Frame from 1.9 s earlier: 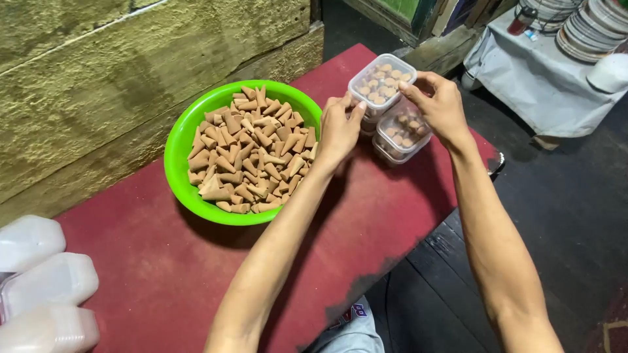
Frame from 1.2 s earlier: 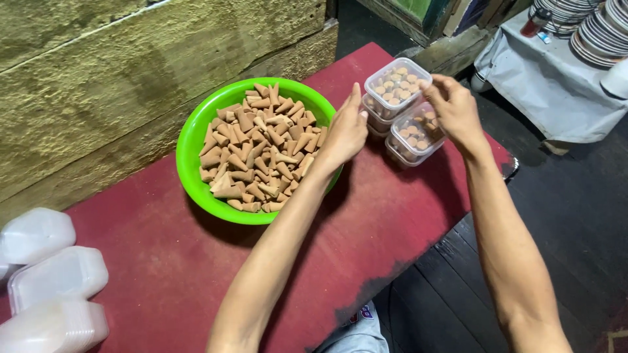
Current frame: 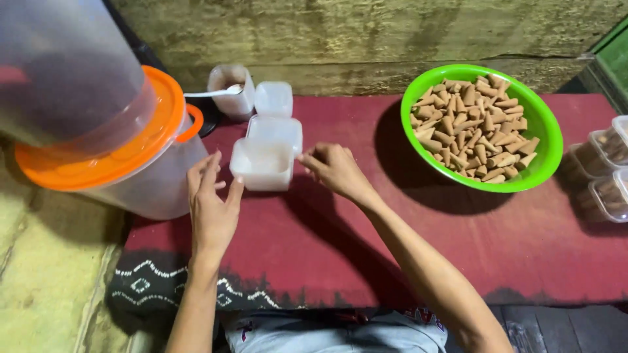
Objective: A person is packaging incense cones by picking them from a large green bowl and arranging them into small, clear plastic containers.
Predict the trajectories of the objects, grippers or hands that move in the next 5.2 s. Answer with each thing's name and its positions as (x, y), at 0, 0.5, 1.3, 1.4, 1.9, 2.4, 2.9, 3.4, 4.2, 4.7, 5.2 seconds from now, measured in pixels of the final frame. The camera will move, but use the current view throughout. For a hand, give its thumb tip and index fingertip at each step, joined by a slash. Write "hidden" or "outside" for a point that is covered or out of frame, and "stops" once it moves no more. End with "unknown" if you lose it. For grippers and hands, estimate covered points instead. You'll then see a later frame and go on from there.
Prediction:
open clear plastic container: (262, 160) (267, 161) (368, 237) (376, 237) (392, 236) stops
brown incense cone: hidden hidden hidden hidden hidden hidden hidden (463, 116) (377, 222) hidden hidden
left hand: (239, 180)/(218, 153) (243, 173)/(229, 153) (337, 231)/(345, 215) (351, 227)/(357, 214) (367, 197)/(367, 200) (387, 169)/(392, 169) (451, 124)/(463, 113) (470, 113)/(472, 108) (387, 218)/(388, 217) (386, 221)/(380, 222) (378, 224)/(374, 215)
right hand: (300, 160)/(305, 169) (288, 157)/(301, 167) (403, 235)/(402, 237) (407, 233)/(408, 236) (480, 189)/(475, 195) (455, 167)/(459, 160) (487, 132)/(494, 112) (490, 134)/(492, 121) (400, 223)/(404, 221) (401, 230)/(399, 228) (392, 224)/(400, 222)

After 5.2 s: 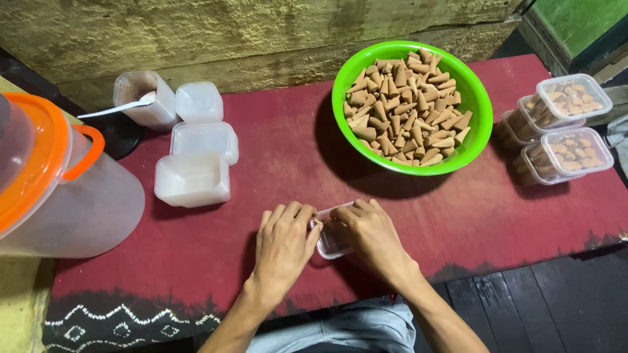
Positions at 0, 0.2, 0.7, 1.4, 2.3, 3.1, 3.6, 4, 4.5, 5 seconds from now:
brown incense cone: hidden hidden hidden hidden (357, 122) (342, 209) (341, 216) (342, 213) (339, 216) (340, 218)
brown incense cone: hidden hidden hidden hidden (398, 114) (359, 216) (355, 217) (353, 217) stops
left hand: (318, 226)/(312, 217) (318, 223)/(313, 216) (313, 211)/(307, 211) (347, 111)/(349, 109) (359, 128)/(348, 122) (341, 217)/(348, 204) (341, 222)/(339, 219) (343, 219)/(339, 218) (342, 223)/(336, 220) (337, 170)/(342, 154)
right hand: (333, 222)/(341, 219) (333, 223)/(341, 220) (363, 206)/(371, 204) (374, 117)/(374, 120) (405, 108)/(409, 101) (369, 222)/(367, 215) (357, 217)/(360, 219) (357, 217)/(359, 219) (359, 215)/(364, 219) (392, 143)/(397, 139)

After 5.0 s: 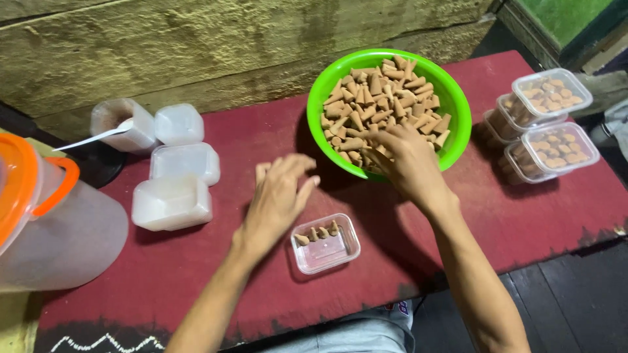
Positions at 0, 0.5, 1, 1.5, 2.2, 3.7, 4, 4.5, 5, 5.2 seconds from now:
brown incense cone: hidden hidden hidden hidden hidden (352, 115) (354, 116) (322, 182) (306, 252) hidden
brown incense cone: hidden hidden hidden hidden hidden (385, 106) (388, 119) (387, 175) (330, 239) hidden
left hand: (314, 185)/(318, 168) (337, 133)/(336, 125) (345, 135)/(345, 122) (346, 112)/(352, 101) (340, 109)/(339, 88) (351, 115)/(348, 101) (353, 119)/(349, 109) (320, 183)/(320, 174) (304, 253)/(303, 251) (298, 243)/(301, 246)
right hand: (367, 154)/(372, 149) (392, 143)/(399, 136) (391, 122)/(390, 114) (388, 108)/(390, 102) (376, 102)/(382, 103) (395, 100)/(393, 94) (397, 108)/(394, 106) (402, 175)/(397, 165) (332, 246)/(332, 236) (323, 250)/(320, 236)

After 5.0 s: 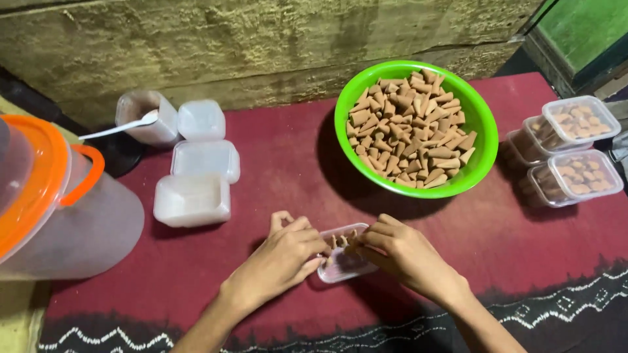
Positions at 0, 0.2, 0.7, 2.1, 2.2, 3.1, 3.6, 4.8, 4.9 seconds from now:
brown incense cone: (351, 248) hidden hidden (334, 254) stops
left hand: (327, 261)/(326, 258) (319, 250)/(321, 253) (321, 253)/(325, 250) (352, 184)/(349, 175) (366, 162)/(364, 156) (384, 157)/(384, 152) (376, 155)/(380, 154) (376, 164)/(380, 157) (381, 163)/(385, 154)
right hand: (356, 256)/(355, 246) (344, 258)/(341, 244) (344, 255)/(348, 253) (402, 172)/(395, 160) (389, 167)/(384, 158) (449, 126)/(456, 110) (437, 144)/(443, 141) (437, 167)/(442, 140) (475, 139)/(486, 113)

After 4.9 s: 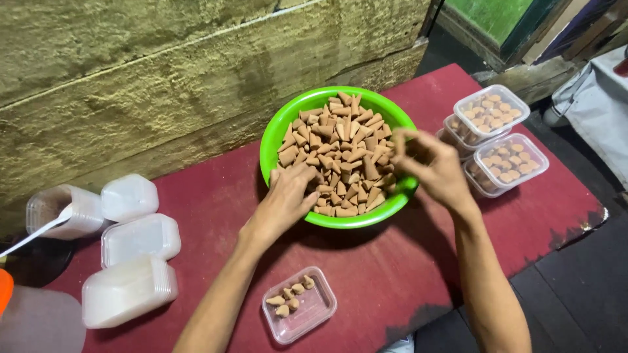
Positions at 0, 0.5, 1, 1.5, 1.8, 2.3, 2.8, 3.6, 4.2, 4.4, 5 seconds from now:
brown incense cone: hidden hidden hidden hidden hidden (307, 122) (305, 157) (310, 288) hidden hidden hidden
brown incense cone: hidden hidden hidden hidden hidden (366, 106) (377, 116) (312, 292) hidden hidden hidden
left hand: (316, 199)/(318, 188) (341, 141)/(342, 124) (345, 136)/(341, 130) (349, 126)/(350, 115) (352, 130)/(353, 118) (311, 129)/(308, 110) (299, 160)/(297, 146) (305, 308)/(305, 299) (303, 309)/(304, 298) (296, 302)/(300, 295) (288, 304)/(304, 283)
right hand: (392, 159)/(396, 132) (386, 155)/(393, 143) (386, 154)/(390, 144) (386, 156)/(389, 144) (386, 157)/(389, 144) (362, 111)/(365, 109) (365, 126)/(373, 94) (319, 297)/(324, 300) (317, 294)/(328, 297) (318, 290)/(331, 296) (322, 293)/(325, 296)

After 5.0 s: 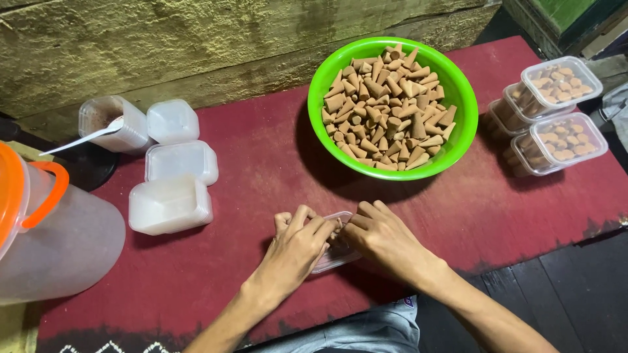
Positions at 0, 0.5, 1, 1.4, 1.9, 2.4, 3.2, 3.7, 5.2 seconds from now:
left hand: (318, 238)/(338, 220) (306, 239)/(331, 230) (327, 243)/(332, 227) (327, 247)/(322, 231) (316, 247)/(309, 233) (313, 249)/(302, 237) (314, 212)/(305, 200) (348, 122)/(348, 114) (341, 128)/(342, 108)
right hand: (351, 235)/(355, 237) (346, 232)/(358, 240) (346, 232)/(356, 239) (360, 221)/(360, 225) (347, 218)/(346, 218) (340, 230)/(353, 229) (404, 180)/(409, 177) (382, 137)/(376, 125) (397, 124)/(400, 91)

